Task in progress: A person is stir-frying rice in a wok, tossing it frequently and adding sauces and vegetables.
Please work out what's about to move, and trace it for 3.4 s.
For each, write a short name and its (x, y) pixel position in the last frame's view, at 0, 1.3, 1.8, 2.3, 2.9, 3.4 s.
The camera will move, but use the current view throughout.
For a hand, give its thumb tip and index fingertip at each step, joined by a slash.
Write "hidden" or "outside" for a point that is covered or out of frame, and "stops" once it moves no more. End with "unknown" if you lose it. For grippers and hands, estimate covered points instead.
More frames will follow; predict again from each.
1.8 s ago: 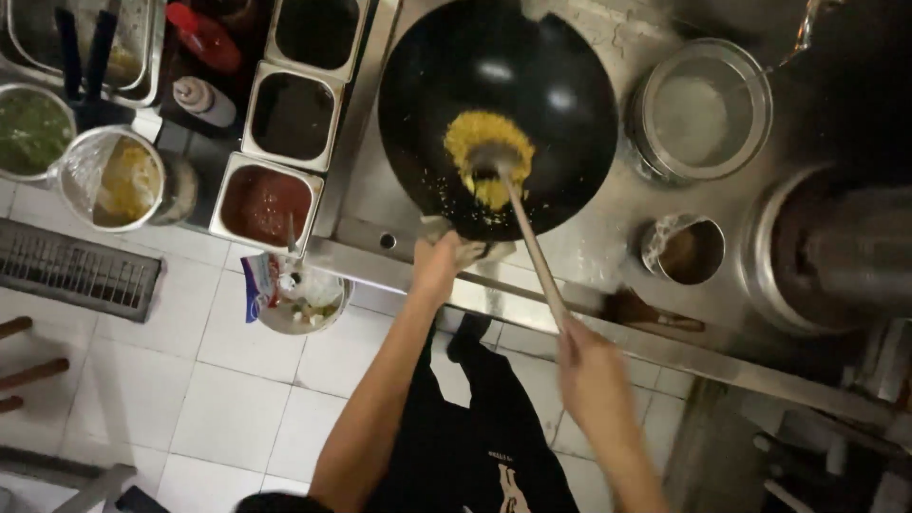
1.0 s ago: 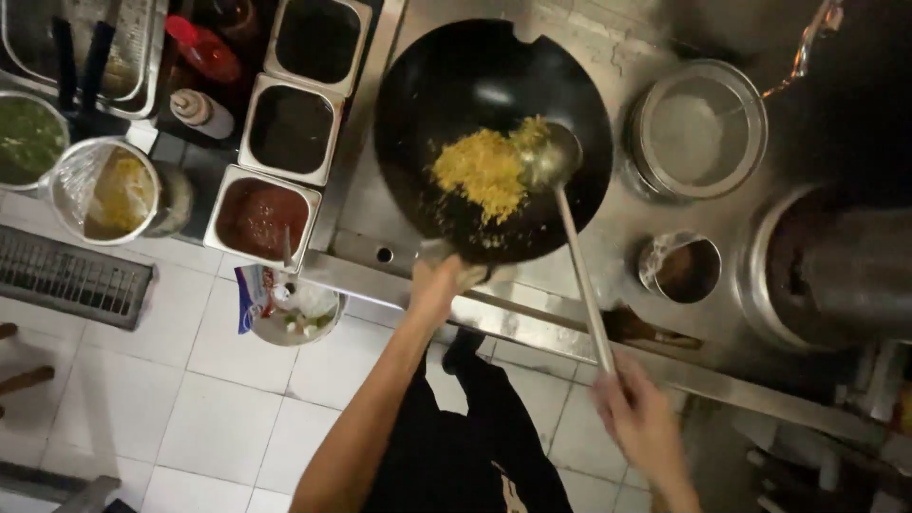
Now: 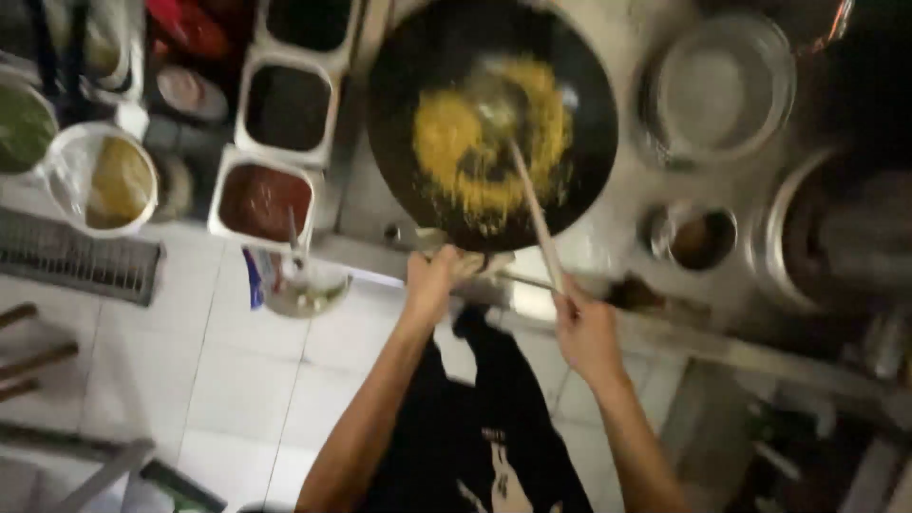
black wok: (493, 123) (480, 133) (502, 99) (494, 119) (509, 90) (509, 72)
long steel ladle: (529, 197) (544, 294) (525, 227) (534, 221) (572, 156) (546, 158)
beige folded cloth: (463, 258) (444, 260) (465, 225) (464, 268) (453, 235) (449, 225)
yellow fried rice: (489, 135) (472, 158) (486, 128) (486, 89) (481, 103) (481, 103)
left hand: (455, 267)/(444, 261) (437, 257)/(437, 257) (453, 232)/(455, 235) (449, 267)/(455, 252) (466, 224)/(473, 221) (454, 206)/(453, 215)
right hand: (576, 322)/(574, 301) (583, 397)/(579, 362) (555, 349)/(551, 328) (551, 334)/(552, 319) (588, 264)/(587, 254) (593, 193)/(588, 189)

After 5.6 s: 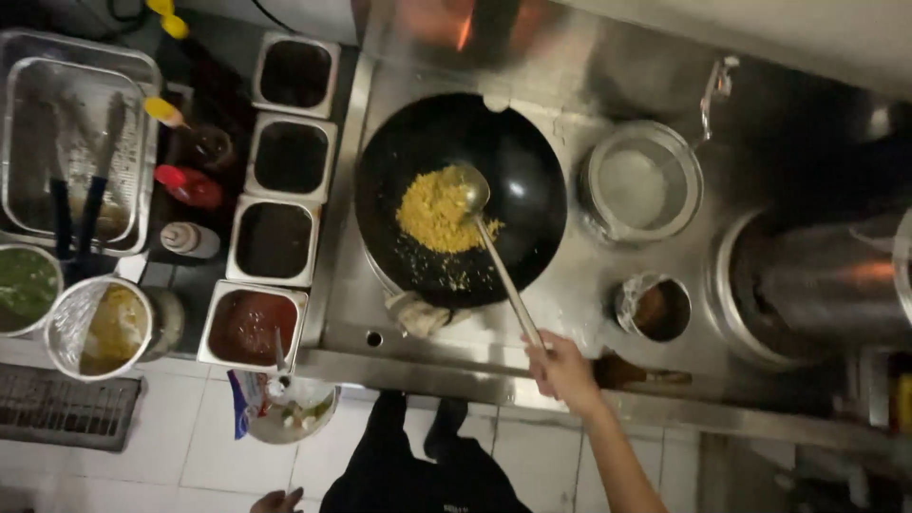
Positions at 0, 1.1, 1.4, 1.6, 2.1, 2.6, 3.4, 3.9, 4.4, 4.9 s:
long steel ladle: (502, 271) (484, 262) (497, 236) (525, 255) (513, 248) (527, 240) (484, 268) (345, 287) stops
yellow fried rice: (442, 211) (442, 198) (450, 194) (451, 210) (450, 199) stops
left hand: (304, 487)/(286, 494) (272, 443)/(279, 451) (269, 449)/(271, 464) (253, 439)/(264, 448) (266, 438)/(273, 452) (289, 449)/(294, 458) (304, 445)/(312, 454) (276, 492)/(290, 503) (274, 469)/(282, 475) (272, 460)/(275, 466)
right hand: (528, 345)/(519, 338) (508, 346)/(513, 321) (511, 322)/(519, 299) (543, 342)/(555, 320) (525, 333)/(534, 311) (545, 331)/(552, 303) (523, 405)/(533, 380) (378, 373)/(378, 351) (366, 383)/(368, 360) (374, 384)/(374, 356)

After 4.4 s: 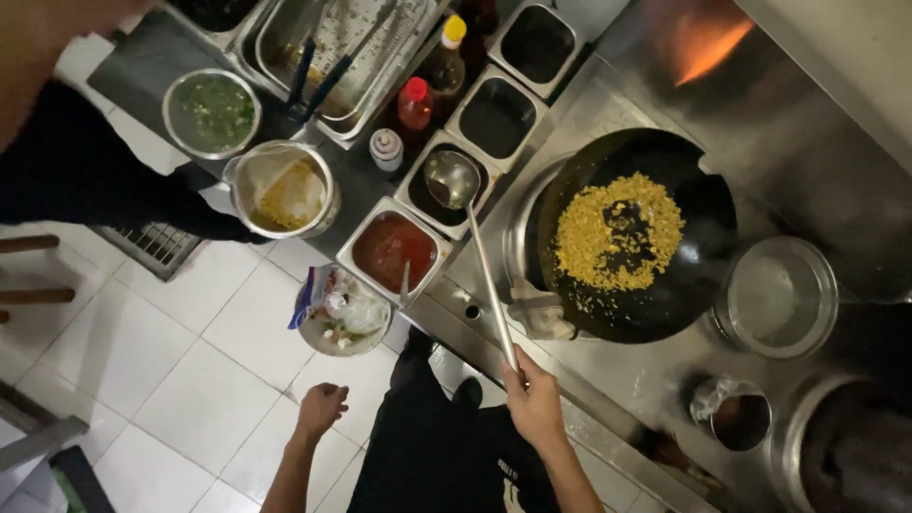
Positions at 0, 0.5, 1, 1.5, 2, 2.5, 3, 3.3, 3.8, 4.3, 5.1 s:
long steel ladle: (483, 259) (480, 262) (557, 285) (671, 334) (626, 294) (624, 301) (656, 246) (656, 246) hidden hidden hidden
yellow fried rice: (618, 232) (618, 232) (618, 232) (618, 232) (613, 222) (602, 227) (619, 197) stops
steel bowl of chopped scallions: (211, 113) (211, 113) (211, 113) (211, 113) (211, 113) (211, 113) (211, 113) (194, 107) (190, 124) (152, 96) (100, 78)
clear plastic wrap: (211, 113) (211, 113) (211, 113) (211, 113) (211, 113) (211, 113) (211, 113) (194, 107) (194, 126) (133, 92) (149, 91)
left hand: (345, 387)/(343, 394) (346, 378)/(340, 384) (347, 381)/(345, 389) (400, 377)/(394, 386) (483, 419)/(478, 436) (432, 427)/(427, 429) (253, 254)/(257, 249) (208, 140)/(207, 146) (219, 180)/(219, 165) (162, 138)/(166, 141) (121, 117)/(124, 124)
right hand: (504, 365)/(505, 343) (514, 369)/(517, 343) (588, 434)/(576, 417) (677, 438)/(685, 428) (677, 397)/(665, 402) (657, 401)/(648, 399) (512, 332)/(502, 310) (249, 181)/(245, 162) (227, 102)/(229, 104) (185, 97)/(185, 98) (222, 99)/(219, 104)

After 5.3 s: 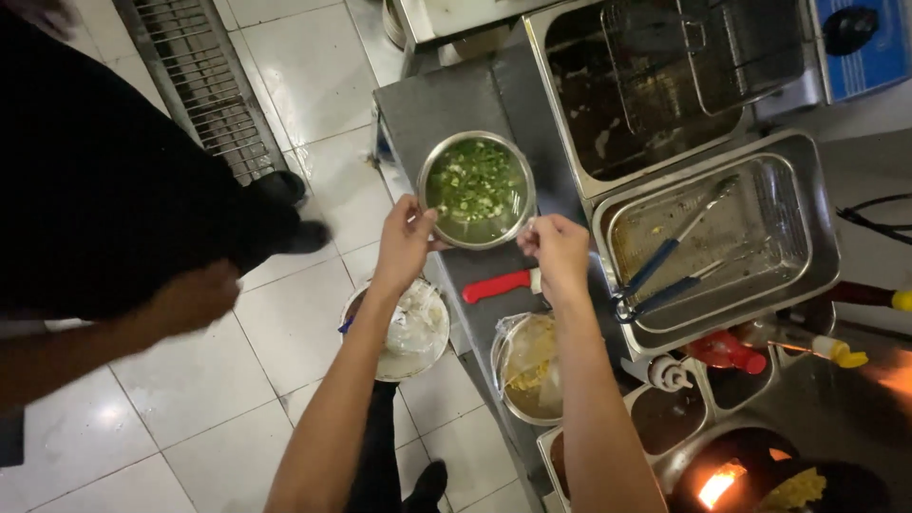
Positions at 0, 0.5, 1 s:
steel bowl of chopped scallions: (476, 190) (487, 213) (471, 210)
clear plastic wrap: (480, 195) (493, 202) (491, 211)
left hand: (434, 209)/(432, 213) (446, 232)/(443, 234) (438, 219)/(434, 226)
right hand: (529, 228)/(521, 234) (471, 218)/(463, 218) (494, 226)/(489, 200)

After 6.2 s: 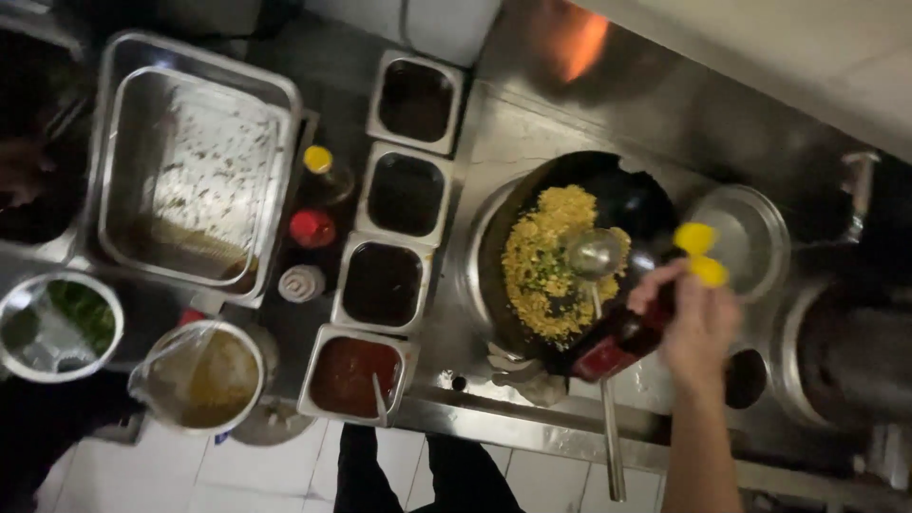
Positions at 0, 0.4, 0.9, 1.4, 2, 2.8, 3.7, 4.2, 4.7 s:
black wok: (584, 261) (584, 261) (584, 261) (584, 261) (584, 261) (579, 266) (566, 304) (593, 289) (576, 276)
long steel ladle: (603, 349) (603, 349) (603, 349) (649, 372) (678, 386) (678, 400) (647, 496) (647, 439) (674, 458)
beige folded cloth: (526, 376) (526, 376) (526, 376) (526, 376) (526, 376) (518, 376) (507, 400) (553, 409) (540, 390)
yellow fried rice: (556, 265) (556, 265) (556, 265) (556, 265) (556, 265) (556, 265) (563, 305) (577, 299) (585, 306)
dark sauce bottle with yellow flip cap: (637, 322) (447, 87) (339, 99) hidden hidden hidden hidden hidden hidden
left hand: (50, 164)/(69, 150) outside outside/(219, 500) outside (513, 435)/(520, 428) (544, 400)/(527, 376) (523, 416)/(520, 415) (601, 446)/(587, 421) (584, 407)/(552, 400)
right hand: (687, 265)/(657, 278) (496, 5)/outside (306, 65)/(313, 61) (544, 254)/(555, 224) (712, 502)/(711, 462) outside/(721, 475) outside outside/(646, 485) outside/(679, 500)

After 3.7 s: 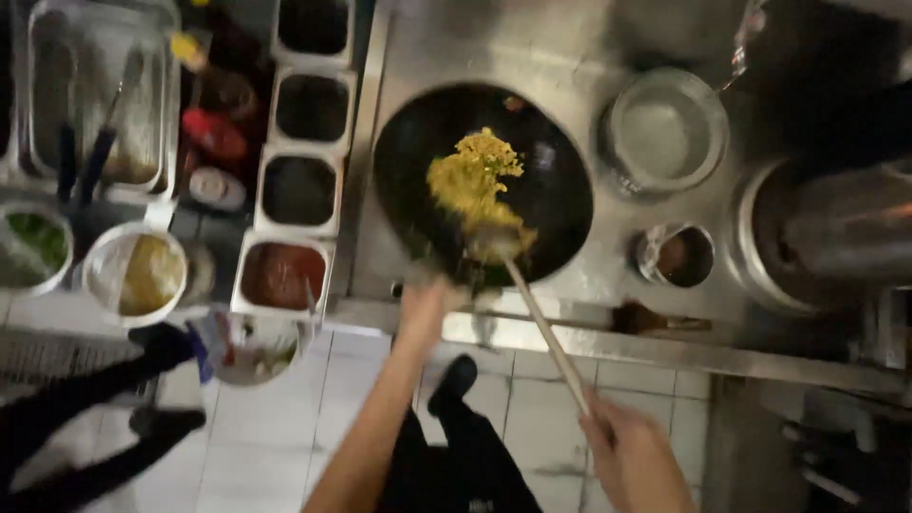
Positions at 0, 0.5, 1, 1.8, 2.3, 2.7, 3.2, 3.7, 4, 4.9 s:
black wok: (483, 187) (493, 157) (494, 163) (497, 161) (495, 156) (499, 183) (481, 156) (497, 158) (488, 183) (481, 178)
long steel ladle: (539, 321) (532, 266) (549, 271) (565, 261) (564, 277) (558, 297) (513, 240) (546, 251) (570, 303) (533, 298)
beige folded cloth: (439, 285) (470, 276) (474, 277) (486, 281) (480, 269) (446, 288) (455, 281) (483, 273) (460, 303) (452, 293)
yellow fried rice: (477, 185) (486, 174) (492, 178) (492, 178) (495, 170) (488, 222) (463, 160) (487, 159) (480, 187) (468, 195)
left hand: (442, 286)/(440, 285) (491, 280)/(495, 276) (499, 271)/(479, 278) (489, 301)/(491, 302) (503, 261)/(477, 278) (455, 279)/(454, 271) (465, 275)/(444, 281) (492, 252)/(472, 266) (468, 297)/(453, 300) (467, 296)/(451, 291)
right hand: (586, 414)/(581, 395) (553, 351)/(557, 329) (579, 352)/(581, 331) (598, 345)/(591, 330) (602, 362)/(599, 337) (592, 364)/(588, 362) (539, 337)/(539, 307) (572, 334)/(575, 308) (624, 400)/(617, 377) (573, 392)/(572, 367)

